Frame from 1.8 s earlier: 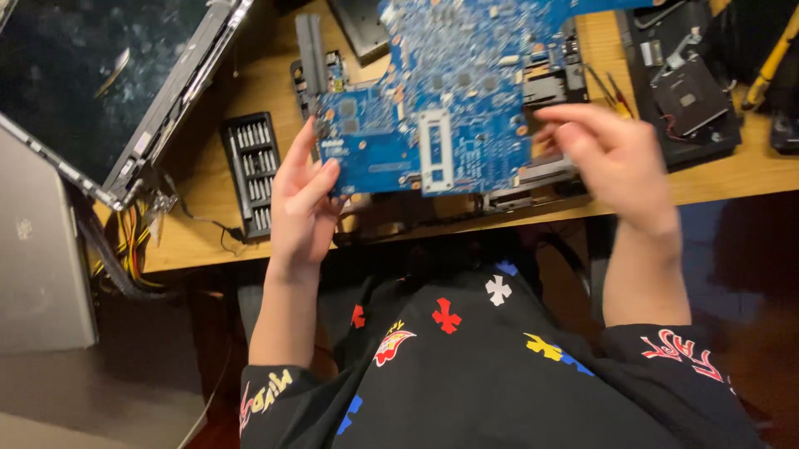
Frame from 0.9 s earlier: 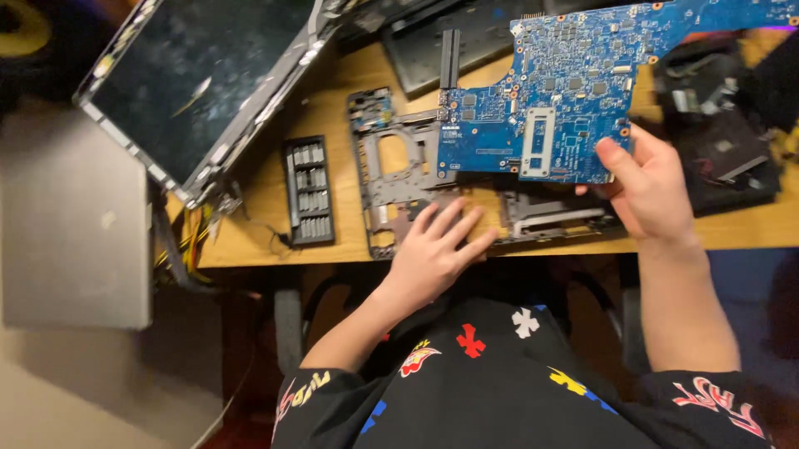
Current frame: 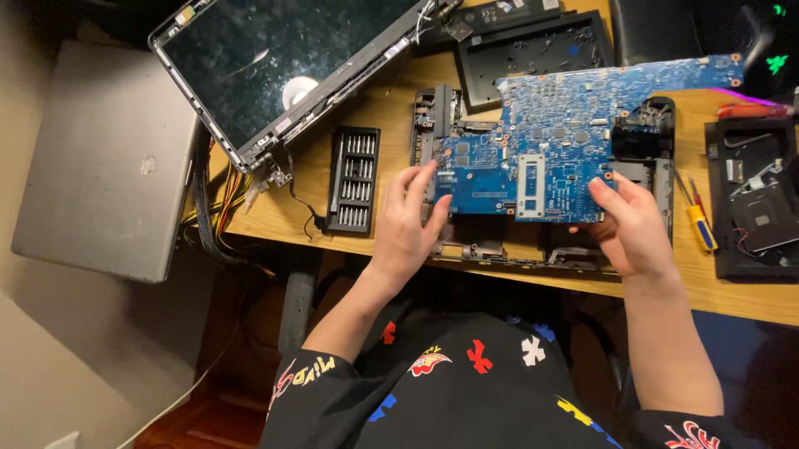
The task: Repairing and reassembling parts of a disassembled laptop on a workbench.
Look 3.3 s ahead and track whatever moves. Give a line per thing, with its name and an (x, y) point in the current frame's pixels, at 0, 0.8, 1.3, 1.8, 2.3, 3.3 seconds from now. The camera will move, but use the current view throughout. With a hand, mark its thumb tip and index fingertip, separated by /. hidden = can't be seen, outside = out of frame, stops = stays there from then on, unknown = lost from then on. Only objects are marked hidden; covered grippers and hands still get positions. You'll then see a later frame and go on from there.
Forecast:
blue laptop motherboard: (549, 143) (547, 170) (420, 135) (202, 183) (124, 246) (145, 186)
left hand: (446, 198)/(430, 161) (437, 203)/(458, 185) (341, 202)/(356, 176) (179, 268)/(198, 239) (125, 301)/(128, 283) (358, 207)/(350, 227)
right hand: (595, 182)/(578, 173) (597, 219)/(579, 200) (572, 220)/(534, 212) (505, 232)/(489, 229) (494, 234)/(478, 232) (509, 248)/(491, 245)

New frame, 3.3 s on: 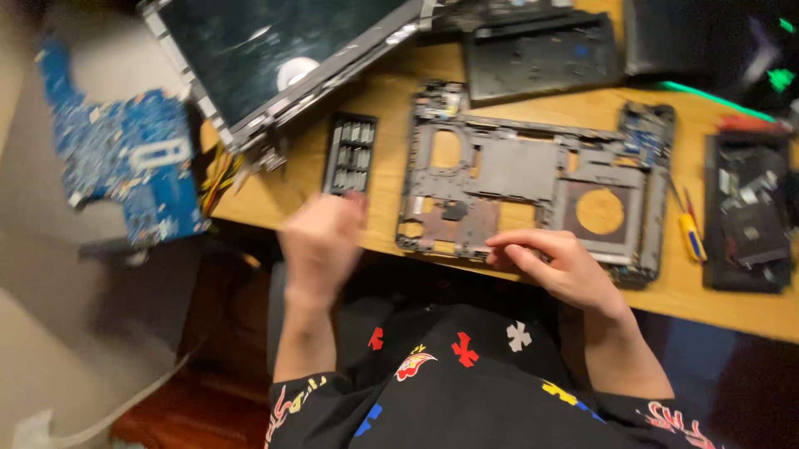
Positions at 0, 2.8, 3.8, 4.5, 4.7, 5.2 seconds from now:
black wired laptop speaker assembly: hidden (701, 204) (522, 210) (593, 213) (597, 203) (497, 211)
left hand: (359, 200)/(350, 220) (539, 285)/(543, 206) (539, 172)/(550, 147) (529, 177)/(523, 142) (529, 176)/(530, 149) (482, 236)/(497, 214)
right hand: (512, 249)/(493, 244) (773, 234)/(762, 243) (558, 237)/(575, 205) (620, 224)/(613, 207) (618, 218)/(613, 200) (577, 232)/(567, 234)

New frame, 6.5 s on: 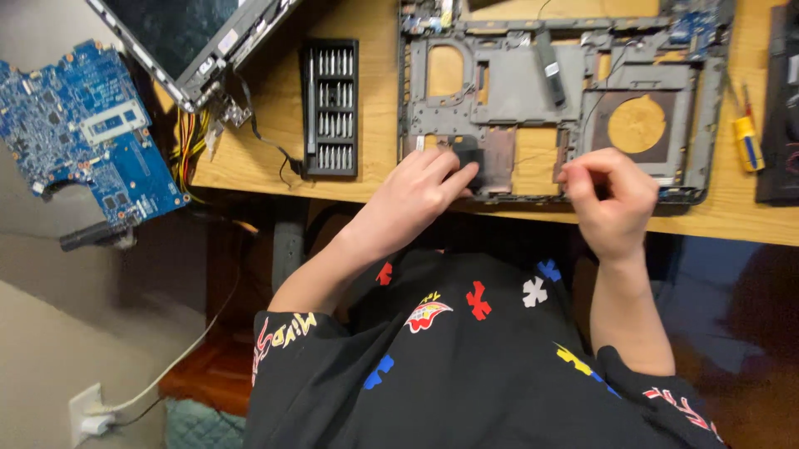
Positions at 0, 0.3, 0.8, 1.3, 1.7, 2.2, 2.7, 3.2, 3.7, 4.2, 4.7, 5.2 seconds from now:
left hand: (456, 199)/(473, 169) (443, 204)/(471, 178) (449, 214)/(468, 184) (455, 209)/(473, 183) (458, 210)/(474, 185) (461, 212)/(473, 187) (455, 211)/(467, 186) (461, 206)/(477, 182) (469, 206)/(486, 183) (468, 208)/(481, 176) (341, 136)/(320, 103) (312, 119)/(298, 94)
right hand: (574, 163)/(573, 173) (571, 167)/(570, 171) (566, 167)/(568, 171) (558, 174)/(565, 179) (555, 175)/(562, 179) (559, 170)/(566, 175) (564, 170)/(570, 180) (787, 154)/(772, 160) (744, 154)/(755, 144) (724, 154)/(721, 151) (588, 151)/(587, 146) (613, 146)/(604, 137)

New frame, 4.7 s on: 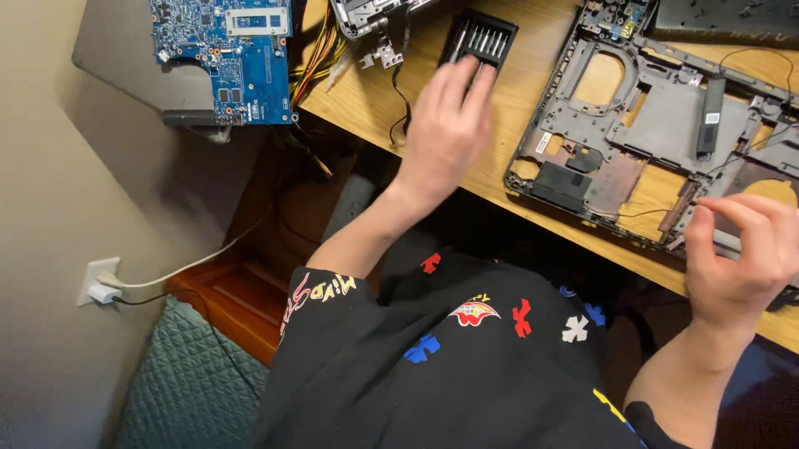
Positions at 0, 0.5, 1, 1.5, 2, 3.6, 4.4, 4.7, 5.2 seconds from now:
gray precision screwdriver: (463, 73) (463, 73) (504, 115) (560, 173) (627, 241) (767, 259) outside (798, 247) (769, 255)
tiny black screw: hidden hidden hidden hidden hidden hidden (734, 194) (726, 196) (719, 216)
left hand: (486, 113)/(489, 73) (464, 86)/(467, 57) (458, 55)/(467, 26) (501, 68)/(501, 60) (596, 219)/(608, 210) unknown
right hand: (708, 227)/(712, 222) (734, 233)/(732, 221) (737, 234)/(734, 225) (715, 225)/(713, 220) (633, 265)/(639, 247) (768, 270)/(773, 264) outside (796, 266)/outside (760, 266)/(797, 267)

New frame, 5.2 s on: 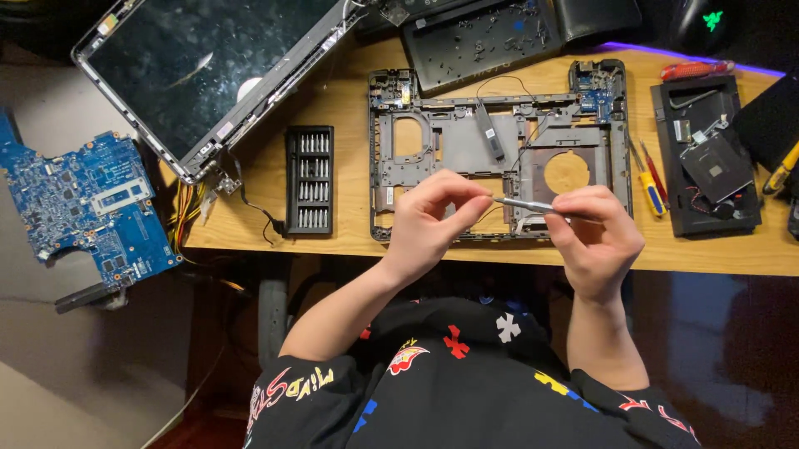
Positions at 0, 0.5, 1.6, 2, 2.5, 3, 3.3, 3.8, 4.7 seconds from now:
gray precision screwdriver: (539, 207) (542, 219) (478, 231) (468, 233) (452, 232) hidden hidden hidden hidden
tiny black screw: (493, 198) (502, 216) hidden hidden hidden hidden hidden hidden hidden
left hand: (483, 203)/(485, 194) (498, 224)/(494, 209) (434, 255)/(431, 232) (429, 257)/(432, 233) (429, 258)/(436, 231) (437, 253)/(441, 232) (436, 250)/(440, 235) stops
right hand: (548, 215)/(565, 204) (554, 224)/(567, 213) (489, 235)/(488, 222) (480, 238)/(478, 226) (471, 247)/(476, 231) (457, 235)/(464, 227) (460, 239)/(461, 228) stops

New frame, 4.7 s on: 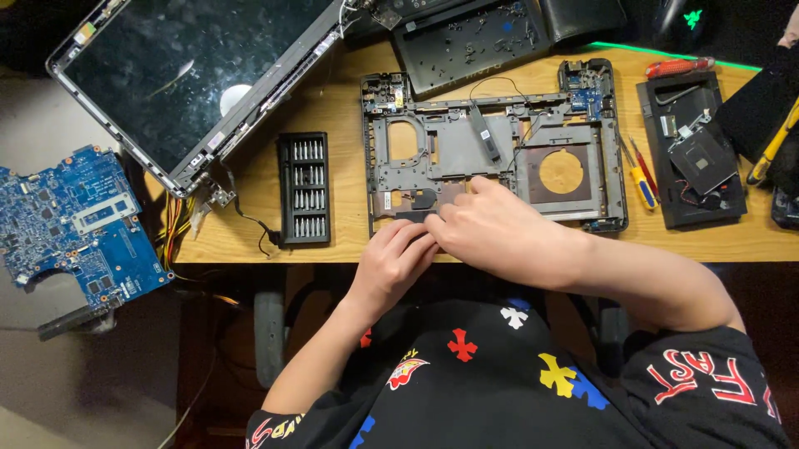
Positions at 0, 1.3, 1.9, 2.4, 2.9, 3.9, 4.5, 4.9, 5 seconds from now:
gray precision screwdriver: hidden (501, 220) (572, 179) (569, 180) (567, 179) (562, 183) (502, 215) (489, 221) (488, 220)
tiny black screw: hidden hidden hidden hidden hidden (512, 163) (459, 208) (446, 214) (442, 212)
left hand: (433, 245)/(433, 233) (436, 247)/(432, 229) (414, 69)/(412, 58) unknown
right hand: (453, 241)/(453, 231) (503, 227)/(511, 214) (589, 180)/(586, 177) (585, 183)/(581, 178) (583, 181)/(580, 177) (576, 189)/(585, 181) (521, 220)/(518, 210) (515, 228)/(513, 216) (517, 228)/(514, 216)

